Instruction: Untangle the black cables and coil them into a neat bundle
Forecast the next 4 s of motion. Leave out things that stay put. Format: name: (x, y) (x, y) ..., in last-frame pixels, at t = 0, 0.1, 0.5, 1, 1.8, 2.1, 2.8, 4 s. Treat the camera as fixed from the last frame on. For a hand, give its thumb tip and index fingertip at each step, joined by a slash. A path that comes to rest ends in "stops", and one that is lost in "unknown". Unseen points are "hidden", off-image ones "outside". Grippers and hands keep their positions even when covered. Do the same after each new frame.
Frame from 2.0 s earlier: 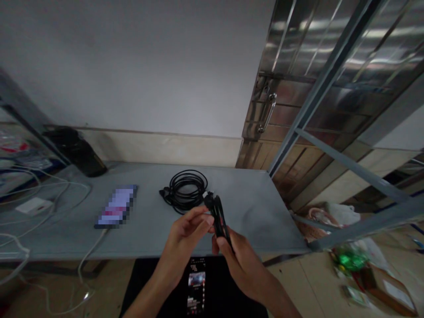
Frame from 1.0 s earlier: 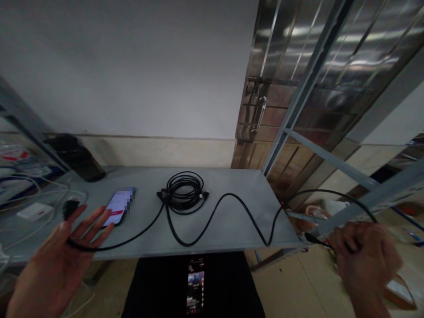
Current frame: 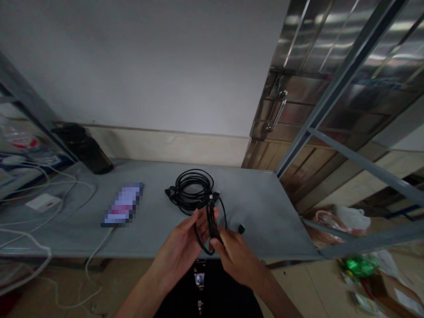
black cable: (211, 227) (208, 225) (199, 178) (192, 188) (195, 190) (195, 190) (210, 182) (212, 182)
bundle of coiled black cables: (192, 190) (192, 190) (192, 190) (192, 190) (198, 191) (198, 190) (210, 185) (212, 185)
left hand: (200, 211)/(209, 208) (200, 208)/(208, 204) (192, 173)/(193, 174) (183, 179)/(180, 175) (188, 180)/(183, 171) (189, 177)/(184, 172) (176, 171)/(176, 171) (171, 168)/(176, 171)
right hand: (210, 242)/(208, 239) (203, 251)/(206, 242) (208, 196)/(205, 197) (202, 195)/(201, 190) (187, 212)/(192, 202) (185, 218)/(192, 202) (206, 202)/(210, 194) (248, 170)/(251, 185)

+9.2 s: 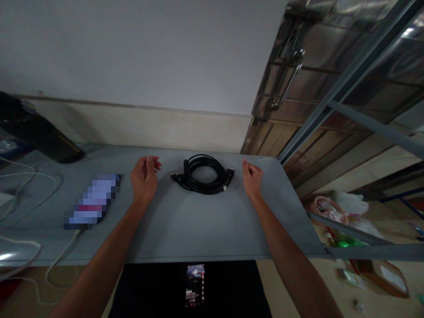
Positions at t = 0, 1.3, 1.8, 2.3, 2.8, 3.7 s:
black cable: (204, 172) (204, 172) (204, 172) (204, 172) (203, 172) (219, 168)
bundle of coiled black cables: (203, 176) (203, 176) (203, 176) (203, 176) (202, 175) (218, 171)
right hand: (245, 159)/(249, 175) (245, 158)/(249, 175) (245, 159)/(249, 175) (245, 159)/(249, 175) (197, 206)/(205, 185) (209, 189)/(218, 182)

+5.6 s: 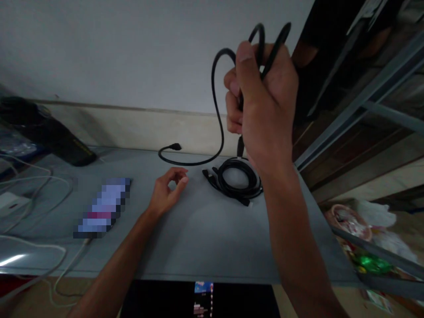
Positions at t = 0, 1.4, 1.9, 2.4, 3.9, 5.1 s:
black cable: (225, 97) (181, 167) (183, 178) (195, 158) (179, 164) (179, 163)
left hand: (188, 177)/(187, 173) (182, 189)/(180, 183) (175, 171)/(178, 165) (168, 168)/(169, 162) (165, 167)/(166, 164) (156, 159)/(170, 162)
right hand: (242, 41)/(236, 61) (169, 187)/(175, 194) (188, 179)/(196, 190) (228, 105)/(223, 123) (166, 180)/(167, 182) (155, 192)/(167, 183)

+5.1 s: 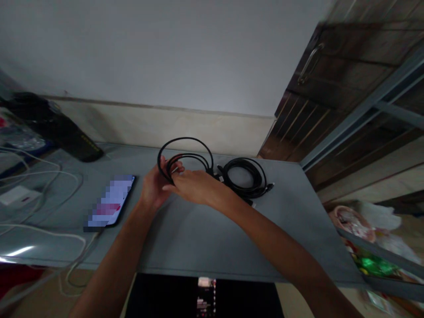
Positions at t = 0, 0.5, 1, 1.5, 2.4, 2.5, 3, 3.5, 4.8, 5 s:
black cable: (185, 161) (191, 165) (188, 175) (188, 181) (190, 182) (190, 182) (190, 182) (185, 180) stops
black cable: hidden hidden hidden hidden (251, 177) (250, 177) (270, 164) (337, 178) (252, 285) (244, 290)
left hand: (163, 156)/(177, 160) (181, 163)/(182, 170) (177, 171)/(177, 166) (171, 174)/(175, 162) (181, 171)/(187, 168) (181, 172)/(187, 168) (182, 171)/(187, 169) (206, 191)/(206, 178) (75, 274)/(117, 228) (39, 275)/(94, 232)
right hand: (163, 189)/(174, 180) (166, 192)/(175, 184) (182, 204)/(185, 201) (223, 192)/(229, 171) (244, 183)/(248, 185) (246, 181)/(249, 183) (275, 159)/(274, 167) (385, 167)/(360, 177) outside/(419, 307) outside

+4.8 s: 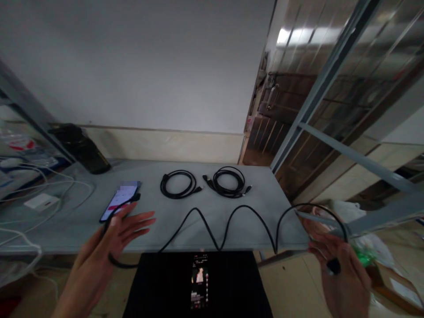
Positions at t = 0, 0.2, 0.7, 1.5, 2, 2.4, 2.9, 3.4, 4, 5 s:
black cable: (222, 228) (216, 227) (211, 228) (205, 223) (183, 185) (178, 181) (183, 180) (180, 183) stops
black cable: hidden hidden hidden hidden hidden (229, 180) (229, 180) (228, 182) (235, 180) (289, 160)
left hand: (122, 216)/(136, 206) (103, 217)/(122, 207) (152, 221)/(167, 216) (198, 207)/(208, 219) (182, 184)/(181, 177) (169, 182)/(165, 178) (188, 194)/(186, 190) (188, 197)/(187, 190) (188, 195)/(186, 190) (223, 221)/(219, 206)
right hand: (341, 244)/(325, 239) (358, 254)/(340, 246) (271, 249)/(259, 243) (184, 280)/(195, 255) (188, 211)/(190, 210) (189, 191)/(187, 188) (195, 193)/(191, 180) (213, 193)/(215, 182) (231, 186)/(235, 195) outside/(385, 166)

